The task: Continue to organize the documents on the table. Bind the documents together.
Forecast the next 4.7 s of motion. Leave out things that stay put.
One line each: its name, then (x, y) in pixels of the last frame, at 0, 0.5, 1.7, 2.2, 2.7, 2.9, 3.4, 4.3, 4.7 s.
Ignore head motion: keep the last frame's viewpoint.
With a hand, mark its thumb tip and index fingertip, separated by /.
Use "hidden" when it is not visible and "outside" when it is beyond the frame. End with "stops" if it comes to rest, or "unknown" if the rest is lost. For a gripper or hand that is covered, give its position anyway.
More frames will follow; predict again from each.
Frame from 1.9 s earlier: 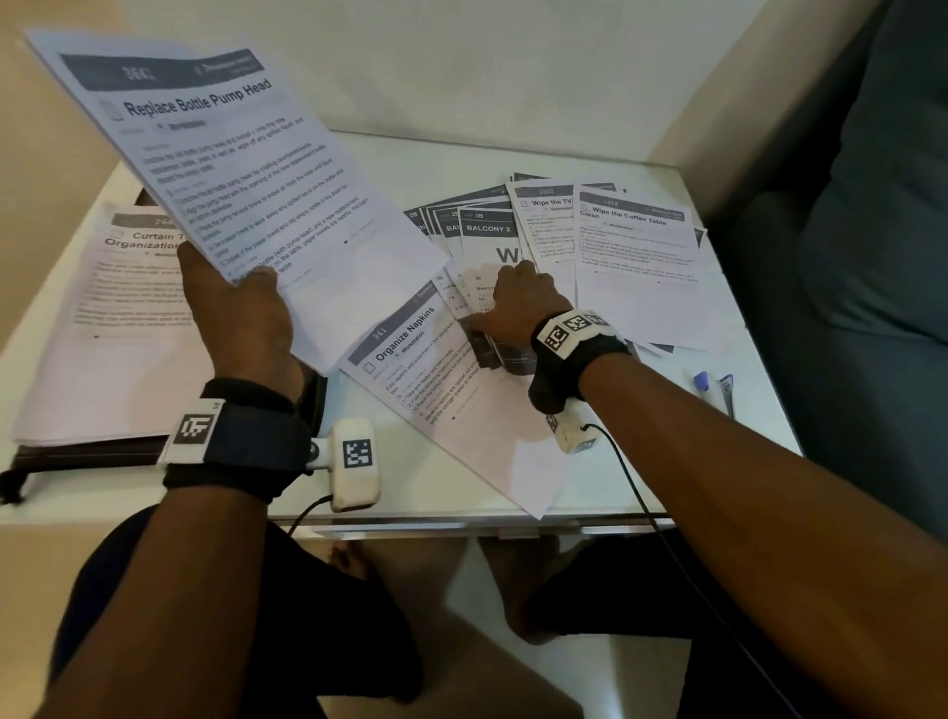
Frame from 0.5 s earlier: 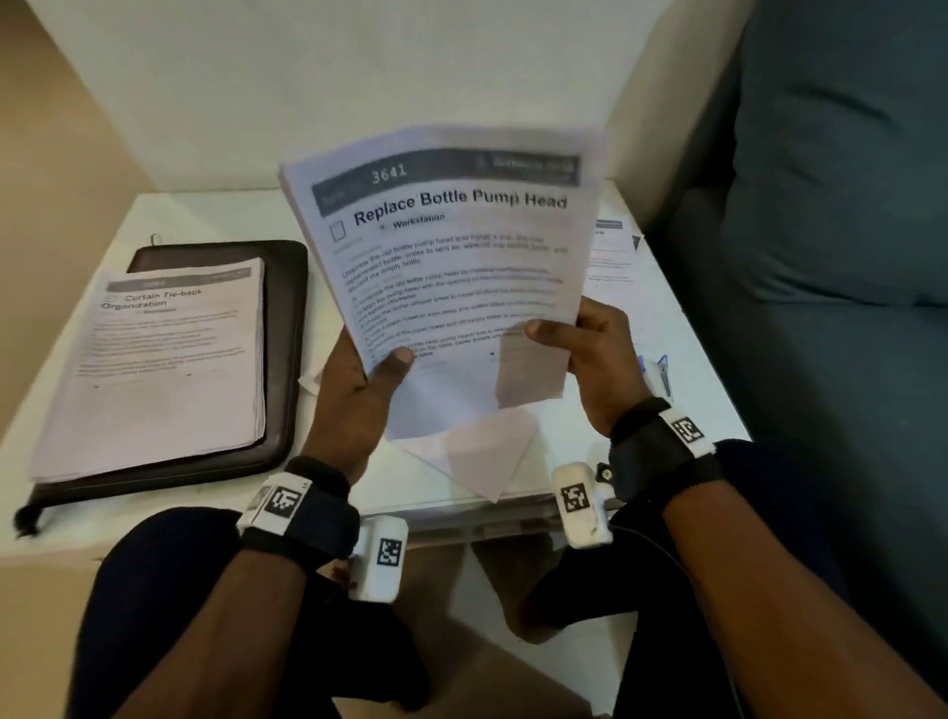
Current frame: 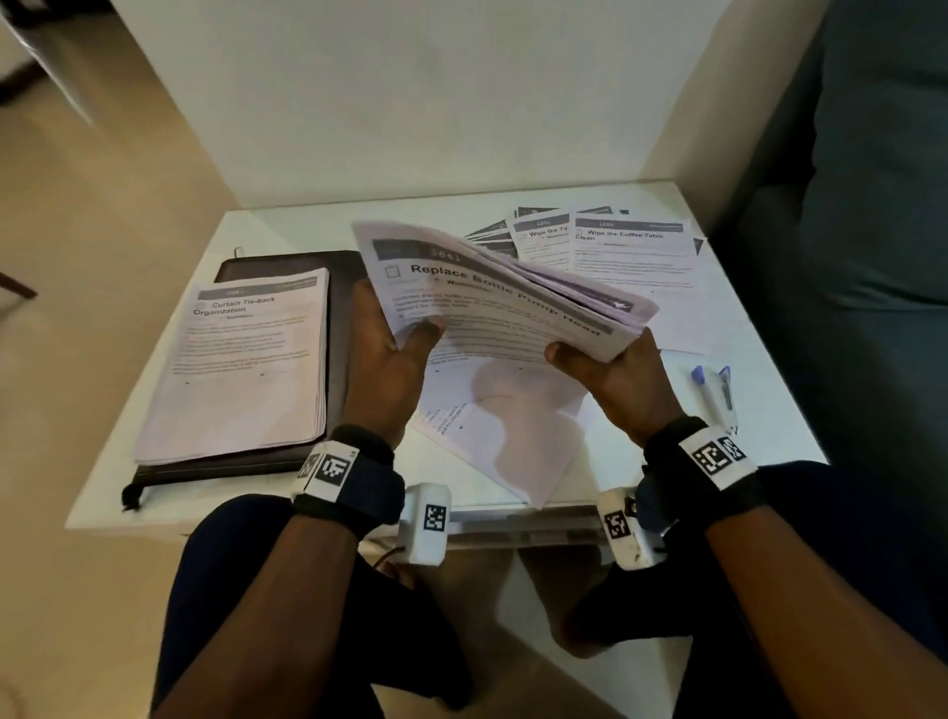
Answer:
Replace Bottle Pump Head paper stack: (496, 319) (521, 321) (541, 358) (515, 406) (526, 402) (514, 391) (481, 387) (489, 419) (496, 415)
blue and white stapler: (717, 397) (717, 397) (702, 377) (689, 295) (665, 307) (659, 313) (620, 320) (621, 344) (622, 337)
left hand: (438, 326)/(409, 284) (454, 309)/(441, 274) (478, 289)/(489, 280) (496, 305)/(501, 320) (548, 284)/(541, 302) (551, 278)/(544, 295) (530, 299)/(516, 316) (552, 321)/(544, 337) (552, 313)/(545, 329)
right hand: (553, 350)/(555, 311) (568, 338)/(574, 325) (709, 370)/(726, 378) (658, 288)/(644, 266) (620, 296)/(613, 308) (611, 297)/(603, 304) (619, 325)/(609, 305) (594, 353)/(588, 332) (598, 337)/(588, 322)

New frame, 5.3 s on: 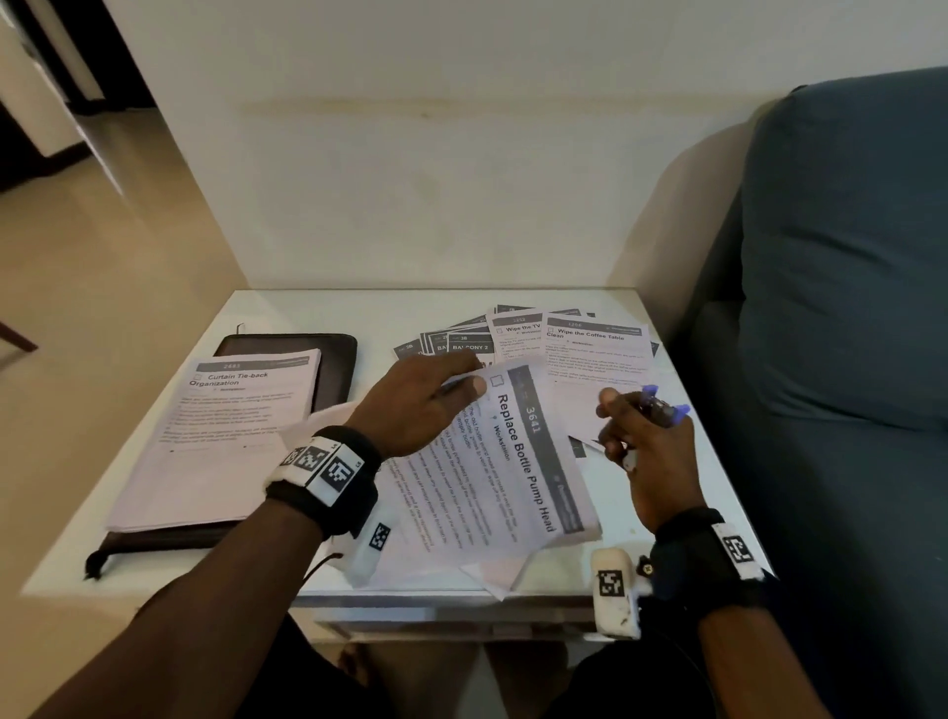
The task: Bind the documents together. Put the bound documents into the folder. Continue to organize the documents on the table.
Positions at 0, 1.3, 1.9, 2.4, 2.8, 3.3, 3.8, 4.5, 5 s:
Replace Bottle Pump Head paper stack: (459, 474) (247, 435) (229, 446) stops
blue and white stapler: (649, 415) (313, 407) (431, 397) (659, 384) (639, 387) (601, 423) (592, 438) (596, 419) (603, 423)
Wipe the Coffee Table sheet: (598, 368) (598, 368) (598, 368) (598, 368) (585, 381) (544, 439) (509, 444) (461, 471) (477, 458)
Wipe the TV Stand sheet: (517, 335) (517, 335) (517, 335) (517, 335) (515, 342) (472, 370) (494, 380) (525, 395) (540, 398)
fanned pile of WS sheets: (452, 345) (452, 345) (452, 345) (452, 345) (471, 358) (423, 393) (382, 387) stops
left hand: (478, 372)/(477, 388) (187, 447)/(181, 428) (272, 398)/(264, 380) (539, 389)/(527, 358) (548, 410)/(525, 369) (506, 477)/(486, 414) (450, 411)/(438, 397) (406, 447)/(408, 412) (419, 436)/(417, 412)
right hand: (603, 398)/(599, 397) (288, 426)/(300, 429) (416, 409)/(413, 422) (648, 392)/(652, 399) (615, 403)/(638, 401) (595, 446)/(602, 435) (566, 464)/(562, 448) (567, 434)/(595, 429) (587, 450)/(596, 440)

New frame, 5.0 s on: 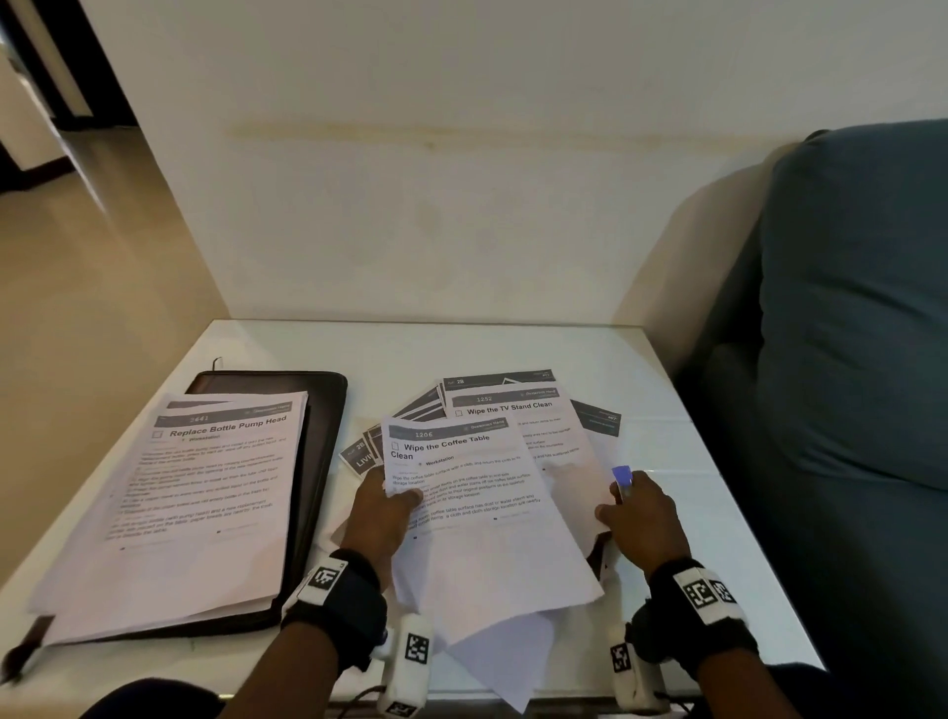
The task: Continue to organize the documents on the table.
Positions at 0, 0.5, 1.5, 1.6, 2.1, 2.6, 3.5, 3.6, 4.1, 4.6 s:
blue and white stapler: (621, 482) (611, 489) (594, 495) (594, 490) (648, 460) (630, 457) (643, 527) (645, 529) (654, 544) (654, 544)
Wipe the Coffee Table sheet: (481, 522) (482, 504) (486, 514) (486, 507) (532, 433) (534, 419) (280, 451) (271, 449) (202, 439) (193, 447)
Wipe the TV Stand sheet: (551, 452) (544, 433) (497, 409) (490, 395) hidden hidden hidden hidden hidden hidden
Organize Napkins sheet: (507, 655) (507, 655) (507, 655) (507, 655) (507, 655) (507, 655) (507, 655) (507, 655) (301, 656) (296, 633)
left hand: (416, 495)/(414, 467) (430, 499)/(425, 466) (439, 517)/(443, 482) (442, 506)/(443, 470) (479, 440)/(461, 404) (458, 434)/(449, 419) (256, 501)/(227, 473) (244, 495)/(216, 468) (141, 491)/(118, 474) (146, 494)/(127, 477)
right hand: (603, 512)/(613, 500) (595, 529)/(599, 517) (554, 518)/(579, 522) (559, 516)/(580, 511) (594, 477)/(605, 446) (579, 460)/(596, 453) (638, 538)/(672, 541) (604, 534)/(628, 515) (367, 596)/(395, 559) (389, 572)/(400, 562)

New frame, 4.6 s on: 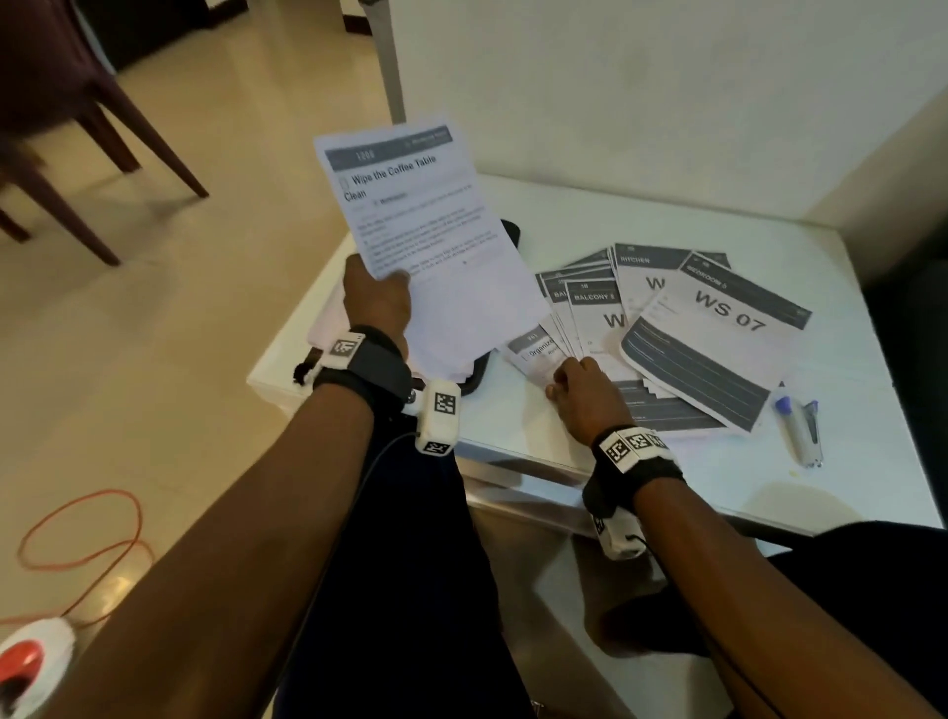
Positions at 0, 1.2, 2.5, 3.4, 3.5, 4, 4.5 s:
Wipe the Coffee Table sheet: (430, 245) (523, 171) hidden hidden hidden hidden hidden
Organize Napkins sheet: (544, 363) (549, 298) (553, 240) (497, 232) (505, 229) (508, 231) (589, 238)
WS 07 Bedroom sheet: (717, 340) (717, 340) (710, 325) (764, 272) stops
fanned pile of WS sheets: (600, 329) (600, 329) (600, 329) (648, 320) (647, 319) (649, 314) (683, 318)
left hand: (399, 272)/(384, 258) (476, 262)/(477, 246) (484, 246)/(469, 214) (447, 255)/(432, 238) (449, 255)/(436, 241) (452, 256)/(442, 240) (512, 270)/(506, 236)
right hand: (554, 383)/(561, 380) (519, 297)/(516, 272) (650, 379)/(666, 334) (646, 348)/(665, 310) (631, 348)/(643, 314) (635, 346)/(655, 315) (728, 355)/(788, 342)

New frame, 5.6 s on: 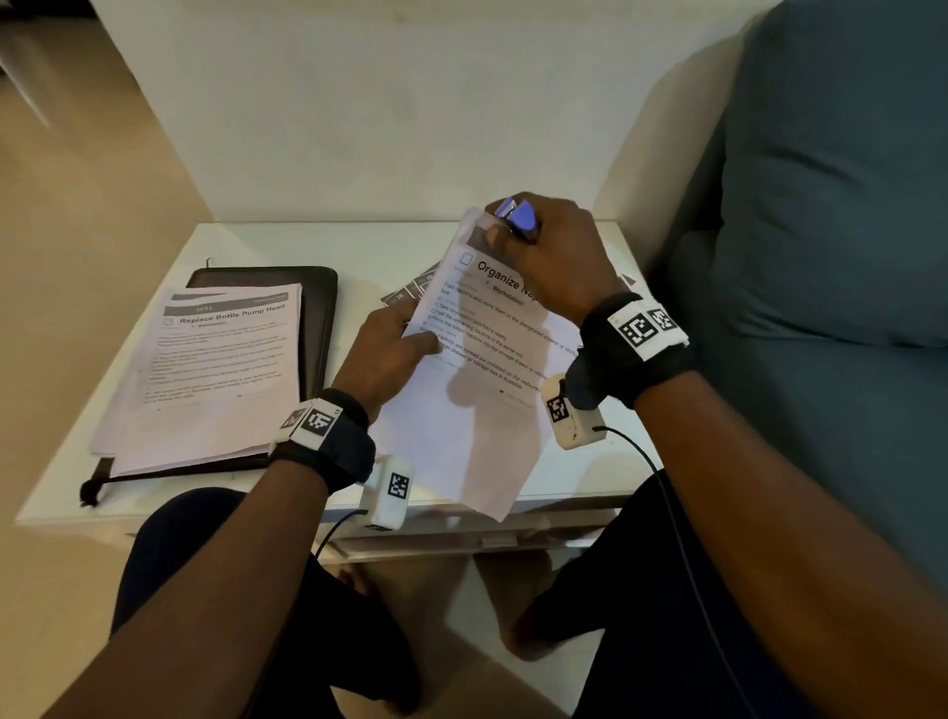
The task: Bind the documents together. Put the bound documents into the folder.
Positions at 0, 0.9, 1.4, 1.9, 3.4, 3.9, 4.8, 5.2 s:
blue and white stapler: (518, 218) (533, 258) (526, 275) (520, 268) (277, 336) (539, 321) (625, 378) (625, 378)
Organize Napkins sheet: (474, 363) (461, 364) (468, 370) (467, 372) (247, 371) (208, 376) stops
WS 07 Bedroom sheet: (560, 269) (560, 269) (560, 269) (560, 269) (560, 269) (560, 269) (555, 274) (543, 291)
left hand: (435, 341)/(450, 310) (480, 264)/(480, 275) (489, 266)/(485, 276) (486, 268)/(484, 278) (165, 376)/(142, 365) (409, 328)/(399, 315) (502, 336)/(490, 311) (504, 319)/(486, 295)
right hand: (500, 228)/(495, 234) (523, 268)/(514, 253) (510, 285)/(514, 283) (505, 282)/(503, 280) (274, 353)/(298, 356) (533, 341)/(537, 350) (580, 286)/(618, 276) (564, 311)/(599, 297)

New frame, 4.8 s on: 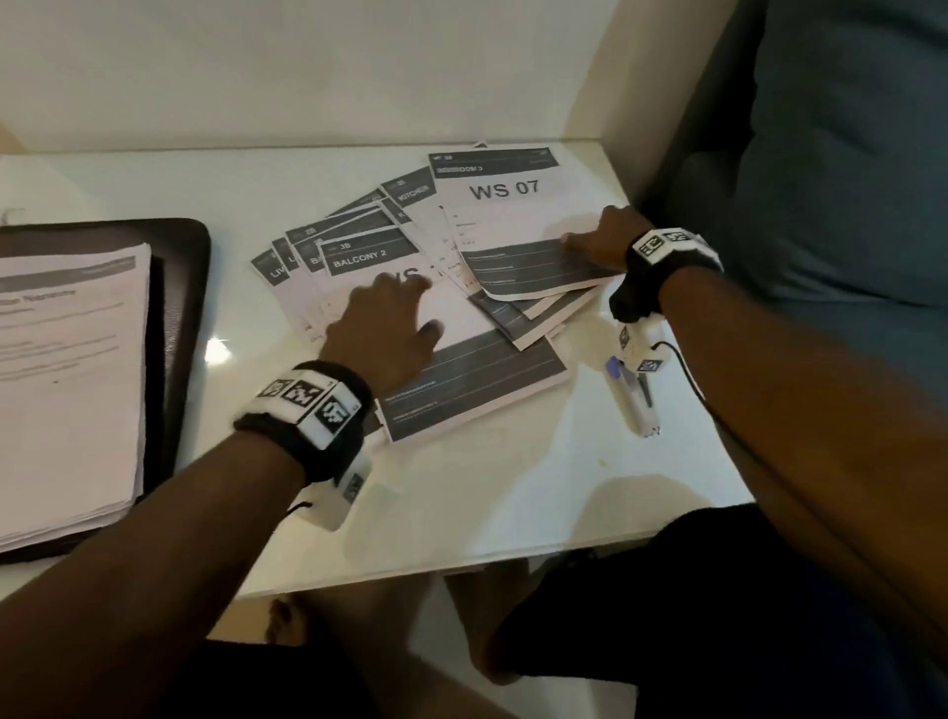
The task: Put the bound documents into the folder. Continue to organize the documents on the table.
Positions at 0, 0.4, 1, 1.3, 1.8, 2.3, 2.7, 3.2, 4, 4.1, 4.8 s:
WS 07 Bedroom sheet: (521, 219) (504, 245) (488, 324) (516, 311) (379, 325) (316, 353) (315, 359) (314, 379) (175, 271) (170, 270) (181, 275)
WS 11 Kitchen sheet: (422, 215) (422, 215) (422, 215) (422, 215) (422, 215) (473, 314) (485, 292) (451, 255) (328, 348) (323, 346) (334, 350)
WS 12 Kitchen sheet: hidden hidden hidden hidden hidden hidden (389, 276) (389, 276) (457, 324) (466, 327) (498, 208)
left hand: (446, 319)/(430, 279) (450, 290)/(425, 254) (367, 328)/(353, 301) (386, 323)/(368, 308) (304, 333)/(303, 300) (243, 353)/(236, 318) (243, 355)/(234, 321) (234, 327)/(257, 332) (232, 366)/(226, 333) (228, 362)/(222, 332) (241, 360)/(241, 337)
right hand: (555, 236)/(605, 219) (533, 272)/(581, 249) (571, 315)/(565, 332) (593, 301)/(578, 322) (496, 302)/(490, 334) (493, 361)/(568, 327) (556, 296)/(561, 303) (507, 294)/(510, 291) (474, 363)/(555, 332) (484, 365)/(561, 333) (553, 269)/(555, 284)

